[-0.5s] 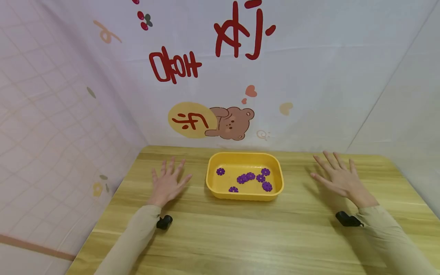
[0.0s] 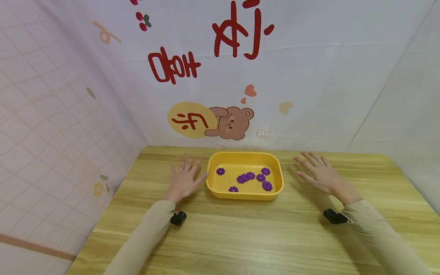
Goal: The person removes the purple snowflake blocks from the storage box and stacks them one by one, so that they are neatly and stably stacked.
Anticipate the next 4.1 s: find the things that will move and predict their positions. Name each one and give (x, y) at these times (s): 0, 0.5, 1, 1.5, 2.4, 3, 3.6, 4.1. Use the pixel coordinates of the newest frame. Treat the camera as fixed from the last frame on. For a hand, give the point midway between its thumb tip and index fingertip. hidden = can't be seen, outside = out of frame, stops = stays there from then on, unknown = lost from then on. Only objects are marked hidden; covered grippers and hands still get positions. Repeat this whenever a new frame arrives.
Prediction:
left hand: (204, 166) (217, 167) (217, 168) (216, 170) unknown
right hand: (298, 166) (279, 168) (260, 171) (250, 171) (246, 176) (245, 177) (243, 173) (243, 172)

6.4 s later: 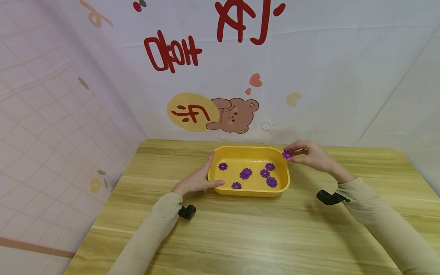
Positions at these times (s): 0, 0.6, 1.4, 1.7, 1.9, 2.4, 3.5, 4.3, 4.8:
purple snowflake block: (288, 154) (297, 158) (300, 170) (306, 169) stops
right hand: (288, 155) (297, 159) (301, 172) (307, 170) (308, 170) (308, 166) (283, 164) (259, 175) (249, 184)

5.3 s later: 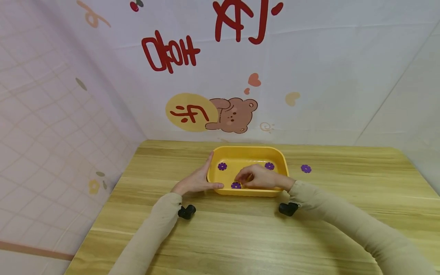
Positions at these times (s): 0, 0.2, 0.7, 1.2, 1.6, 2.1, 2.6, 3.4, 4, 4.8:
purple snowflake block: (236, 186) (236, 186) (236, 186) (237, 185) (236, 184) (238, 179) (243, 174) (257, 171) (271, 168) (292, 160)
right hand: (240, 185) (237, 185) (234, 188) (234, 189) (233, 188) (235, 183) (241, 178) (257, 174) (271, 171) (292, 162)

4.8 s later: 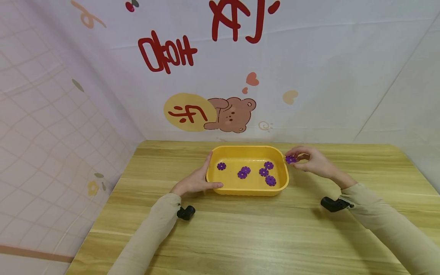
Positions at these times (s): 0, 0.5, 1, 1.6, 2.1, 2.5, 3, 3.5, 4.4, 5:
purple snowflake block: (291, 160) (301, 161) (305, 163) (305, 165) stops
right hand: (291, 161) (300, 162) (305, 164) (305, 167) (305, 167) (307, 162) (299, 158) (285, 157) (259, 160) (250, 168)

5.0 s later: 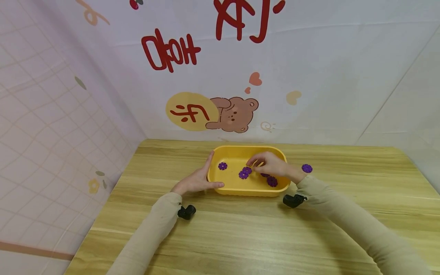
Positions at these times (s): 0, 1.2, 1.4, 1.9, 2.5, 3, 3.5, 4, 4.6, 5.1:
purple snowflake block: (247, 170) (247, 172) (248, 173) (247, 170) (249, 171) (257, 169) (271, 164) (288, 158) (301, 162) (308, 165)
right hand: (251, 168) (247, 175) (246, 176) (246, 173) (249, 173) (256, 172) (271, 166) (287, 160) (299, 163) (307, 166)

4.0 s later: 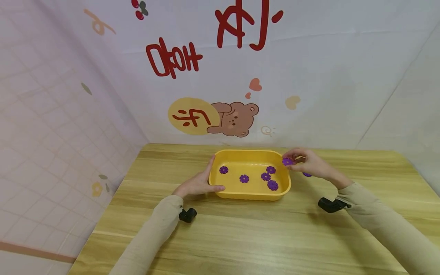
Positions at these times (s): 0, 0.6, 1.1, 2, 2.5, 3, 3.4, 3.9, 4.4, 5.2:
purple snowflake block: (288, 161) (300, 165) (308, 168) stops
right hand: (287, 164) (299, 166) (307, 170) (307, 171) (307, 169) (298, 161) (288, 162) (276, 169) (266, 176) (257, 186)

